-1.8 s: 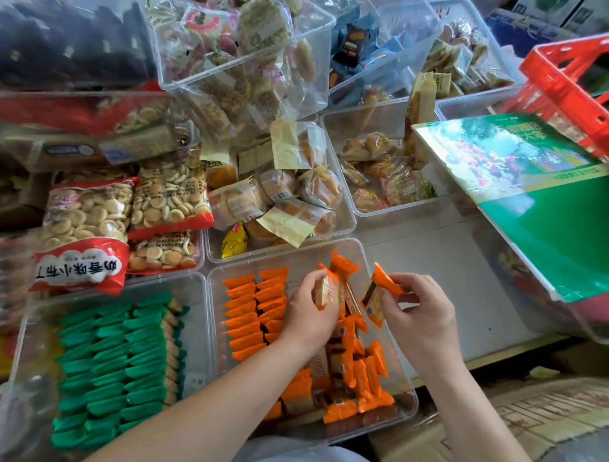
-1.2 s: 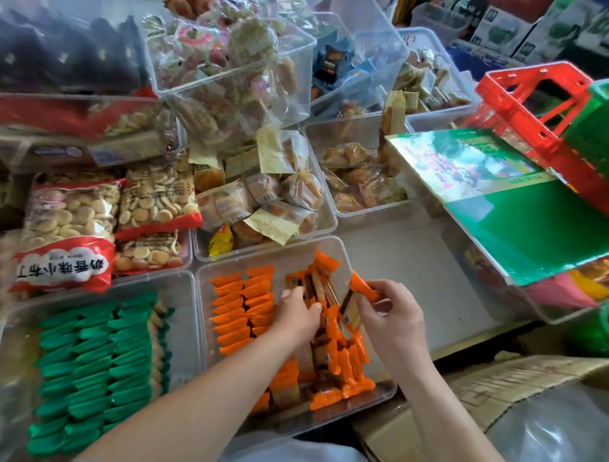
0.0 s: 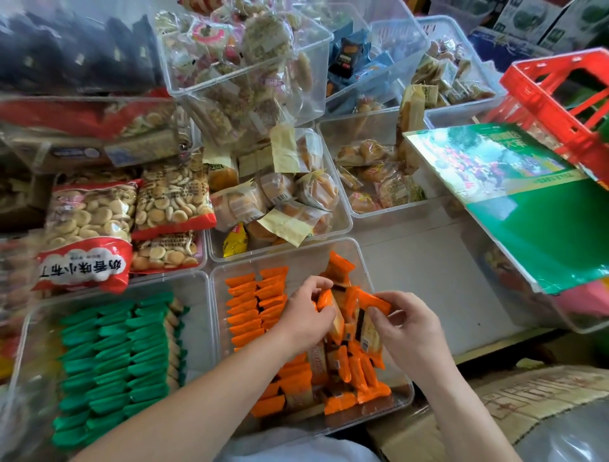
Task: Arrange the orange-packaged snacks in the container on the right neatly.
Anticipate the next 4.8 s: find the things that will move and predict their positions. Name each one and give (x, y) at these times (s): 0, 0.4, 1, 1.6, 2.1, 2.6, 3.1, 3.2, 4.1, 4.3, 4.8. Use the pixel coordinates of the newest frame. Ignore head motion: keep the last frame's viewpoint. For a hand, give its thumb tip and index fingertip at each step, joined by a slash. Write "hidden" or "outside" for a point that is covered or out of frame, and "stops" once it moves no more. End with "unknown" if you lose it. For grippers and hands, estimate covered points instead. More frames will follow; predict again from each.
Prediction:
orange cracker packet: (330, 314) (310, 336) (295, 323) (304, 326) (322, 329) (304, 318) (298, 320) (301, 322) (311, 312) (320, 277) (303, 282)
orange cracker packet: (369, 319) (353, 337) (360, 324) (345, 325) (352, 306) (346, 318) (347, 319) (344, 318) (326, 291) (326, 258) (302, 266)
left hand: (330, 307)/(333, 283) (299, 335)/(299, 296) (301, 343)/(281, 300) (297, 334)/(293, 309) (325, 359)/(318, 332) (309, 347)/(292, 317) (306, 350)/(288, 317) (310, 344)/(289, 318) (323, 337)/(308, 301) (287, 316)/(267, 277) (270, 316)/(257, 286)
right hand: (373, 307)/(373, 298) (361, 337)/(353, 312) (355, 317)/(363, 315) (351, 326)/(342, 314) (351, 319)/(335, 313) (360, 315)/(345, 308) (358, 323)/(357, 316) (352, 328)/(357, 315) (316, 312)/(318, 281) (318, 277)/(319, 254) (301, 281)/(296, 260)

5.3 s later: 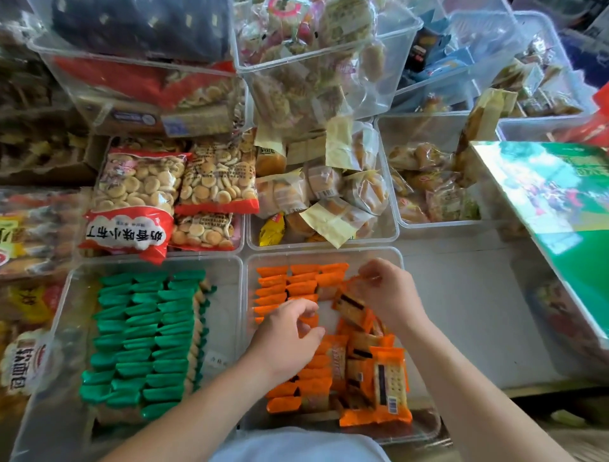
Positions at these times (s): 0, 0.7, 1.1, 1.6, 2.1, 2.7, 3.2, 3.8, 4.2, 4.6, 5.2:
orange cracker packet: (390, 383) (391, 384) (414, 368) (439, 368) (397, 356) (412, 348) (410, 346) (360, 285) (331, 291) stops
orange cracker packet: hidden hidden (376, 353) (380, 346) (343, 342) (362, 339) (385, 354) (344, 299) (330, 305) stops
left hand: (322, 324)/(320, 300) (398, 381)/(389, 364) (384, 374)/(385, 347) (371, 388)/(373, 363) (329, 329)/(330, 313) (350, 360)/(354, 336) (366, 370)/(374, 353) (318, 326)/(318, 311) (307, 322)/(307, 307) (372, 353)/(367, 337) (415, 359)/(360, 333)
right hand: (359, 284)/(359, 275) (411, 357)/(409, 351) (422, 361)/(436, 362) (431, 388)/(469, 406) (409, 362)/(433, 367) (415, 367)/(430, 351) (413, 354)/(410, 346) (345, 304)/(359, 281) (338, 315)/(332, 286) (378, 310)/(378, 301) (420, 345)/(420, 348)

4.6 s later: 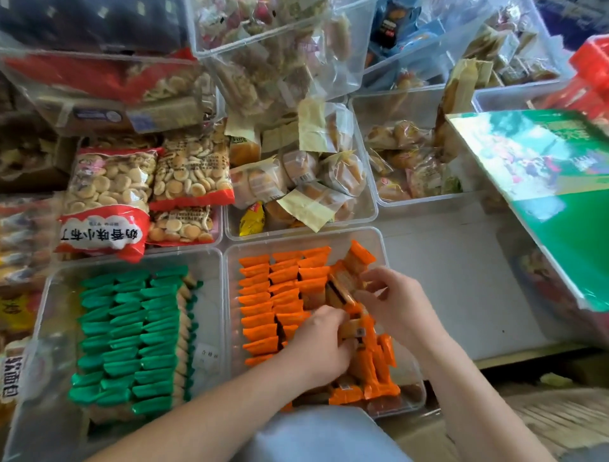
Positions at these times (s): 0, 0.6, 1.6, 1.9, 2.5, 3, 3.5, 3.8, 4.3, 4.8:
orange cracker packet: (354, 329) (369, 327) (373, 355) (374, 368) (377, 388) (367, 362) (384, 339) (368, 345) (355, 362) (380, 364)
orange cracker packet: hidden hidden hidden hidden (358, 356) (337, 323) (326, 328) (321, 344) (300, 355) (327, 361)
left hand: (355, 332)/(352, 318) (399, 336)/(348, 316) (390, 401)/(374, 334) (382, 412)/(380, 337) (381, 417)/(378, 338) (366, 344)/(359, 328) (322, 313)/(332, 320) (312, 319)/(329, 329) (285, 371)/(292, 348) (304, 355)/(294, 322)
right hand: (360, 291)/(359, 281) (402, 321)/(402, 324) (399, 327)/(400, 324) (387, 354)/(385, 335) (365, 354)/(376, 350) (369, 365)/(374, 332) (385, 338)/(397, 317) (376, 347)/(382, 330) (363, 348)/(361, 336) (372, 368)/(381, 326)

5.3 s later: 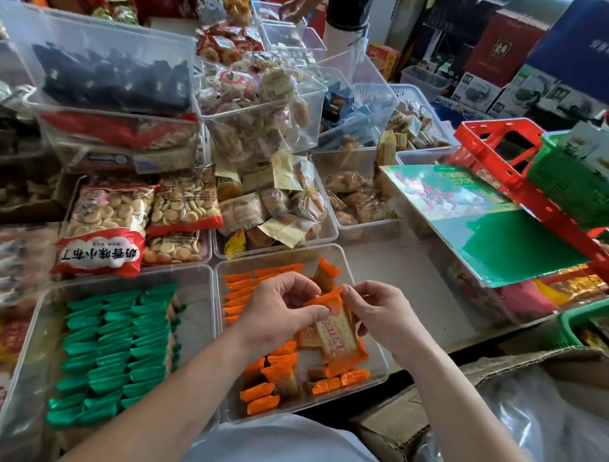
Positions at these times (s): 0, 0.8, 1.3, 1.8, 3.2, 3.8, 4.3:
orange cracker packet: (348, 329) (377, 325) (362, 324) (307, 301) (293, 295) stops
orange cracker packet: (336, 333) (371, 331) (356, 329) (302, 316) (295, 307) stops
orange cracker packet: hidden (338, 331) (322, 312) (259, 311) (303, 324) (312, 333) (312, 333)
left hand: (328, 314)/(319, 296) (314, 347)/(323, 327) (330, 324)/(317, 288) (277, 316)/(251, 291) (296, 344)/(295, 326) (312, 355)/(305, 343) (331, 361)/(313, 349)
right hand: (342, 284)/(340, 302) (388, 294)/(394, 282) (366, 302)/(373, 292) (304, 306)/(306, 289) (305, 324)/(298, 310) (323, 349)/(322, 341) (333, 353)/(326, 344)

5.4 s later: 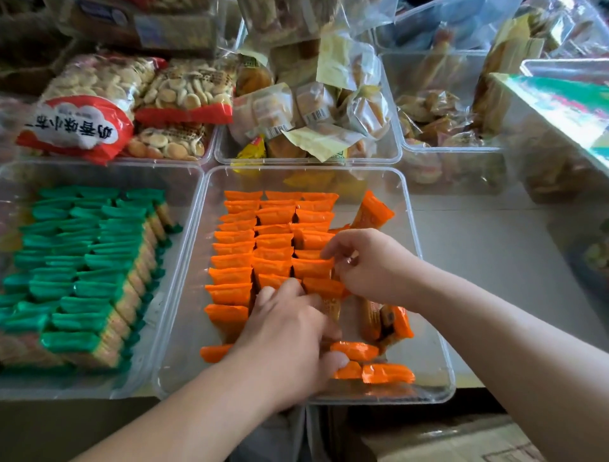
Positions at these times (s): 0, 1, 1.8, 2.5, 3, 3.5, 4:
orange cracker packet: hidden (267, 296) (275, 296) (289, 292) (322, 297) (322, 314) (322, 322)
orange cracker packet: (326, 297) (331, 285) (325, 260) (302, 261) (324, 265) (324, 286) (319, 290)
orange cracker packet: (344, 371) (344, 371) (344, 371) (344, 371) (344, 371) (344, 371) (317, 383)
left hand: (354, 350)/(343, 320) (246, 269)/(245, 248) (244, 270)/(256, 259) (266, 274)/(254, 253) (287, 297)/(276, 261) (301, 316)/(304, 317) (339, 419)/(334, 373)
right hand: (338, 263)/(321, 258) (356, 265)/(326, 240) (331, 241)/(333, 235) (292, 294)/(293, 264) (326, 291)/(311, 261) (323, 314)/(318, 277) (334, 288)/(332, 267)

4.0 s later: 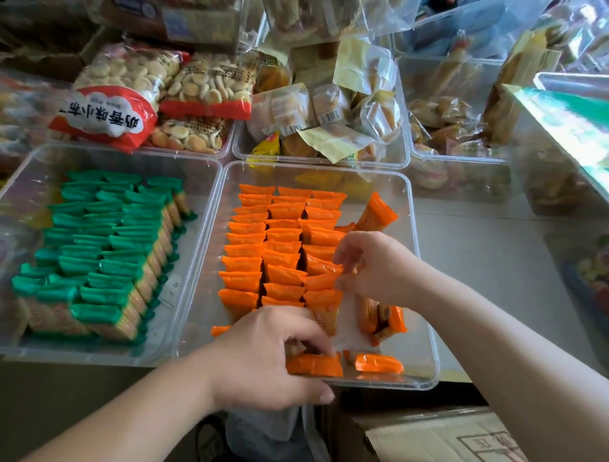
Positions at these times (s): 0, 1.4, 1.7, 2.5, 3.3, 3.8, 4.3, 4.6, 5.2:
orange cracker packet: (314, 365) (304, 287) (320, 287) (314, 288) (321, 327) hidden hidden hidden hidden
orange cracker packet: (378, 363) (349, 262) (339, 262) (368, 258) (359, 264) (323, 314) (320, 344) (325, 350) (310, 325)
left hand: (333, 395)/(332, 356) (293, 279)/(299, 270) (318, 294)/(306, 281) (311, 295)/(294, 247) (343, 309)/(325, 268) (308, 313)/(320, 280) (317, 338)/(317, 334) (325, 341)/(314, 339) (286, 307)/(294, 298)
right hand: (336, 281)/(335, 261) (358, 275)/(347, 263) (333, 274)/(347, 272) (370, 240)/(366, 216) (372, 283)/(364, 265) (339, 311)/(328, 280) (334, 322)/(332, 326) (335, 302)/(332, 298) (321, 367)/(324, 312)

